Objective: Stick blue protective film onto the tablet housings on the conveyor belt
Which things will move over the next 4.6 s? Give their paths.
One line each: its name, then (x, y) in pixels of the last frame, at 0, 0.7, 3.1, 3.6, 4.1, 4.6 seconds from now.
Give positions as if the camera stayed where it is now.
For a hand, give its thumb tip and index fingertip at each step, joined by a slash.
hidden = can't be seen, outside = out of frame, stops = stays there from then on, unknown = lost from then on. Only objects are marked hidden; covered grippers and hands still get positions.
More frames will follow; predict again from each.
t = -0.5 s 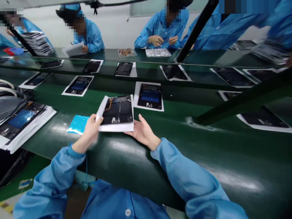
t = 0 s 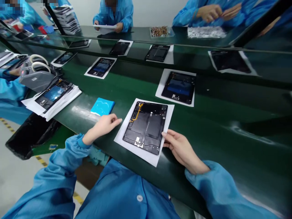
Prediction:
black tablet housing on white sheet: (146, 127) (156, 130) (158, 129) stops
blue protective film sheet: hidden (106, 107) (109, 153) (143, 148) (161, 130) (162, 131)
left hand: (120, 119)/(115, 121) (112, 111)/(106, 111) (104, 168)/(114, 163) (126, 139)/(130, 142) (140, 132)/(142, 134) (142, 138)/(141, 138)
right hand: (161, 132)/(158, 134) (170, 138)/(170, 138) (100, 170)/(103, 150) (151, 149)/(151, 138) (171, 129)/(175, 135) (170, 131)/(174, 135)

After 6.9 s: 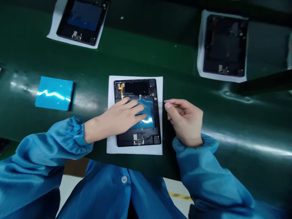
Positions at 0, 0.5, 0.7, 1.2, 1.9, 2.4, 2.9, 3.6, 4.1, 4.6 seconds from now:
black tablet housing on white sheet: (137, 113) (137, 113) (137, 113) (137, 113) (137, 113) (136, 115) (117, 67) outside stops
black tablet housing on white sheet: (225, 46) (225, 46) (225, 46) (225, 46) (225, 46) (225, 46) (225, 46) (167, 42) (161, 40) (138, 118)
blue protective film sheet: (139, 113) (136, 113) (136, 113) (136, 113) (136, 113) (136, 113) (120, 71) outside stops
left hand: (135, 117)/(144, 116) (115, 104)/(124, 97) (116, 104)/(124, 98) (117, 105)/(125, 97) (125, 86)/(125, 79) (126, 77)/(124, 79) (84, 36)/(81, 25) (113, 87)/(114, 83) (104, 83)/(103, 79) (70, 91)/(60, 97)
right hand: (163, 104)/(163, 103) (132, 129)/(126, 119) (131, 121)/(122, 113) (137, 126)/(128, 119) (147, 120)/(144, 109) (158, 119)/(160, 107) (140, 73)/(144, 87) (180, 40)/(188, 38) (173, 36)/(170, 43) (154, 116)/(155, 120)

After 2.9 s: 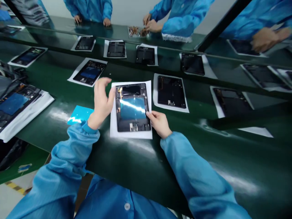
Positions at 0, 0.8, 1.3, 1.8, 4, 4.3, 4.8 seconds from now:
black tablet housing on white sheet: (133, 108) (106, 75) stops
black tablet housing on white sheet: (172, 92) (163, 91) (158, 92) (144, 141) (145, 138) stops
blue protective film sheet: (133, 108) (106, 76) stops
blue protective film sheet: hidden hidden hidden (84, 117) (76, 179) (108, 170) (141, 155)
left hand: (117, 91)/(115, 86) (125, 116)/(126, 113) (120, 113)/(119, 110) (96, 116)/(87, 119) (72, 197)/(78, 199) (101, 165)/(106, 160) (130, 144)/(129, 137)
right hand: (145, 110)/(148, 119) (172, 91)/(178, 91) (166, 91)/(165, 94) (156, 141)/(157, 146) (72, 198)/(74, 194) (116, 177)/(104, 170) (151, 149)/(154, 154)

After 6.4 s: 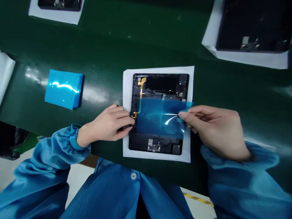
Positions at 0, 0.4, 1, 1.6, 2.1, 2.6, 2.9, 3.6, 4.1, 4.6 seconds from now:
black tablet housing on white sheet: (159, 113) (159, 113) (159, 113) (159, 113) (159, 113) (159, 113) (159, 113) (159, 113) (159, 113) (151, 112)
blue protective film sheet: (163, 117) (163, 117) (161, 117) (161, 118) (160, 116) (159, 116) (158, 116) (152, 113) stops
left hand: (131, 125)/(132, 125) (132, 125)/(132, 125) (132, 125)/(132, 125) (130, 125)/(132, 127) (131, 125)/(131, 125) (130, 125)/(132, 125) (132, 122)/(135, 119) (123, 100)/(132, 92) (125, 94)/(133, 83) (144, 68)/(142, 64)
right hand: (177, 112)/(180, 115) (176, 112)/(180, 115) (176, 114)/(180, 115) (176, 113)/(179, 115) (174, 113)/(177, 113) (172, 113)/(176, 112) (174, 110)/(177, 103) (139, 124)/(136, 106) (142, 123)/(142, 106) (159, 137)/(156, 121)

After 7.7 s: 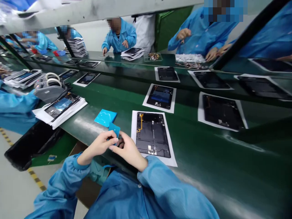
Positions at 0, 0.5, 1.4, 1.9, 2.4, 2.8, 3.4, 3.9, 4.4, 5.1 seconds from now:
blue protective film sheet: (114, 131) (110, 140) (81, 164) (129, 159) (153, 156) (159, 136) (161, 136) stops
left hand: (118, 139)/(113, 143) (105, 140)/(100, 145) (63, 156)/(62, 162) (128, 173)/(130, 176) (143, 151)/(142, 151) (143, 133)/(146, 128) (144, 137)/(144, 138) stops
right hand: (108, 148)/(111, 132) (113, 145)/(116, 148) (77, 161)/(80, 158) (131, 167)/(128, 163) (164, 159)/(156, 153) (164, 135)/(170, 138) (167, 136)/(172, 139) stops

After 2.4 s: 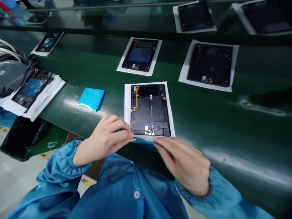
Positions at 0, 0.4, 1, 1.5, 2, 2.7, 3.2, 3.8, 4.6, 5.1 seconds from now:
blue protective film sheet: (144, 142) (153, 114) (156, 112) (157, 113) (157, 113) (157, 113) (156, 114) (156, 114) (151, 110) (149, 109)
left hand: (132, 137)/(131, 136) (134, 112)/(137, 105) (135, 115)/(136, 117) (136, 116)/(137, 117) (136, 116)/(137, 117) (136, 116)/(137, 116) (136, 116)/(137, 117) (136, 116)/(136, 117) (139, 112)/(149, 109) (134, 101)/(143, 96)
right hand: (158, 142)/(148, 138) (160, 111)/(167, 113) (163, 111)/(170, 114) (164, 111)/(172, 114) (163, 111)/(172, 114) (163, 112)/(171, 114) (162, 113)/(171, 114) (162, 111)/(170, 114) (161, 104)/(165, 105) (147, 118)/(144, 112)

